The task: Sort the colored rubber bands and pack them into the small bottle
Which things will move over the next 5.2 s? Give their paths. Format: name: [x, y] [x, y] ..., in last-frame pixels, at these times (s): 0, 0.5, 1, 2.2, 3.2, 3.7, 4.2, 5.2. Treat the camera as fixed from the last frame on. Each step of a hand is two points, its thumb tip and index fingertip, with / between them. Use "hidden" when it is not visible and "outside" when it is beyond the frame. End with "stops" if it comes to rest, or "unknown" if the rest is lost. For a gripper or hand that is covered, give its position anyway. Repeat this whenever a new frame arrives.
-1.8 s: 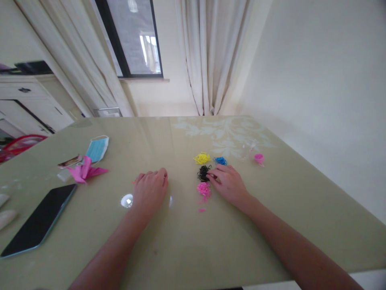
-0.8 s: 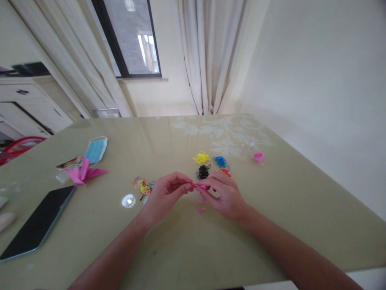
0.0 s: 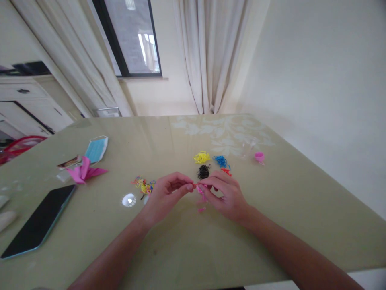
left hand: [194, 185]/[192, 186] [195, 188]/[193, 187] [195, 189]/[194, 188] [197, 192]/[193, 190] [197, 193]/[193, 191] [196, 193]/[194, 192] [197, 193]/[195, 191] [198, 194]/[199, 189]

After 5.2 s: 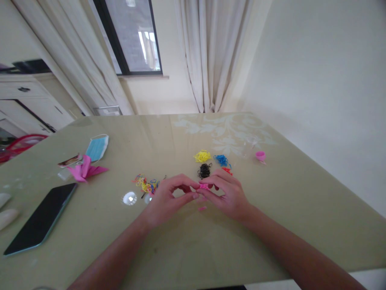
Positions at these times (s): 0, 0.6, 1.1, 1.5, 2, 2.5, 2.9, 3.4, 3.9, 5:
red rubber band: [197, 188] [205, 182] [228, 169] [229, 170] hidden hidden hidden hidden hidden hidden
black rubber band: hidden hidden hidden hidden [190, 179] [198, 184] [198, 183] [198, 182] [208, 172] hidden
left hand: [199, 193]/[200, 188] [176, 178]/[174, 172] [166, 178]/[165, 182] [166, 173]/[166, 176] [188, 181]/[190, 180] [196, 187]/[199, 187] [193, 184]/[195, 186] [192, 183]/[195, 186] [165, 179]/[165, 182] [182, 176]/[185, 176]
right hand: [200, 188]/[201, 185] [209, 183]/[204, 183] [229, 168]/[229, 170] [229, 171]/[229, 174] [205, 181]/[203, 175] [204, 182]/[202, 185] [203, 186]/[200, 185] [206, 183]/[202, 184] [213, 174]/[210, 174] [202, 180]/[200, 178]

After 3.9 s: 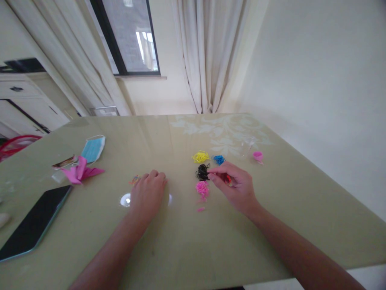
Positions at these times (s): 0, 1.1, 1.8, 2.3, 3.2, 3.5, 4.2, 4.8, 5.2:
pink rubber band: hidden [182, 175] [194, 181] [194, 180] [199, 182] [203, 184] hidden hidden hidden
left hand: [163, 180]/[162, 184] [180, 177]/[183, 177] [187, 186]/[191, 185] [182, 185]/[190, 183] [183, 182]/[188, 182] [183, 180]/[185, 180] [192, 187]/[190, 181] [196, 189]/[196, 186] [195, 188]/[196, 186]
right hand: [211, 175]/[208, 174] [200, 180]/[198, 178] [199, 183]/[197, 183] [201, 181]/[199, 182] [203, 182]/[199, 182] [204, 183]/[202, 186] [199, 193]/[199, 189] [200, 188]/[198, 188] [200, 189]/[197, 187]

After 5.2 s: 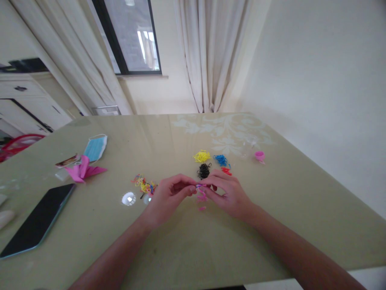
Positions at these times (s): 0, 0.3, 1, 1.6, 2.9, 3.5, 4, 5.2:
blue rubber band: [198, 186] [198, 185] [197, 184] [198, 186] [224, 156] hidden hidden hidden
red rubber band: hidden hidden hidden hidden hidden [168, 172] [193, 184] [210, 176]
left hand: [197, 188]/[198, 185] [197, 189]/[197, 184] [197, 188]/[196, 187] [197, 188]/[195, 189] [151, 181]/[159, 178] [166, 171]/[168, 170] [192, 185]/[190, 183] [151, 176]/[153, 180]
right hand: [202, 189]/[199, 186] [202, 187]/[199, 186] [203, 187]/[200, 186] [203, 187]/[199, 188] [227, 156]/[224, 158] [227, 156]/[224, 154] [196, 188]/[194, 184] [212, 178]/[209, 176]

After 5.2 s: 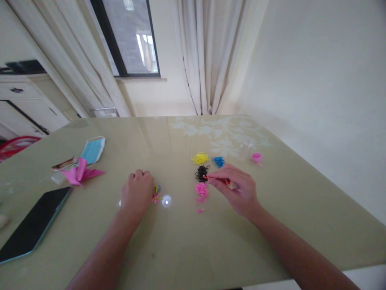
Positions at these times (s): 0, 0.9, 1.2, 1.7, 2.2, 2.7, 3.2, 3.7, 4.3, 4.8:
red rubber band: [207, 178] [224, 172] hidden hidden hidden hidden hidden hidden hidden hidden
yellow rubber band: hidden [166, 169] [185, 170] [202, 179] [206, 180] [205, 172] [199, 156] hidden hidden hidden
blue rubber band: hidden hidden hidden hidden hidden hidden hidden hidden [195, 182] [204, 182]
left hand: [149, 179]/[152, 183] [167, 166]/[168, 165] [185, 169]/[186, 167] [203, 178]/[202, 177] [178, 169]/[180, 169] [152, 174]/[156, 176] [149, 173]/[157, 170] [153, 168]/[159, 167] [195, 181]/[192, 177] [163, 176]/[165, 170]
right hand: [210, 180]/[207, 178] [222, 173]/[221, 174] [214, 176]/[215, 173] [204, 179]/[201, 179] [213, 184]/[207, 180] [210, 174]/[206, 174] [200, 153]/[199, 158] [213, 165]/[207, 168] [199, 184]/[197, 185] [209, 179]/[207, 182]

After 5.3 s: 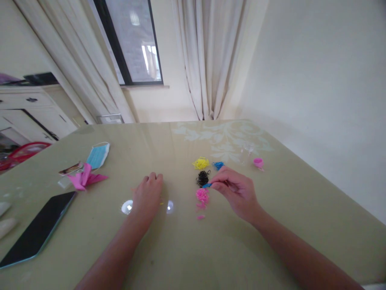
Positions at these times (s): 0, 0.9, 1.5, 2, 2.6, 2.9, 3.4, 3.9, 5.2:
blue rubber band: [206, 186] [222, 165] [222, 161] [220, 163] hidden hidden hidden hidden hidden
yellow rubber band: hidden hidden [185, 178] [189, 183] [194, 187] [197, 185] [199, 189] [199, 189] hidden
left hand: [153, 196]/[161, 185] [176, 176]/[178, 176] [186, 179]/[184, 178] [187, 181]/[186, 182] [193, 188]/[192, 187] [192, 187]/[193, 182] [155, 193]/[152, 193] [154, 194]/[161, 188] [184, 175]/[182, 174]
right hand: [212, 183]/[209, 186] [224, 164]/[223, 165] [225, 159]/[224, 160] [223, 161]/[220, 162] [196, 189]/[196, 190] [204, 185]/[199, 186] [208, 192]/[200, 189] [208, 192]/[200, 189] [196, 179]/[195, 175]

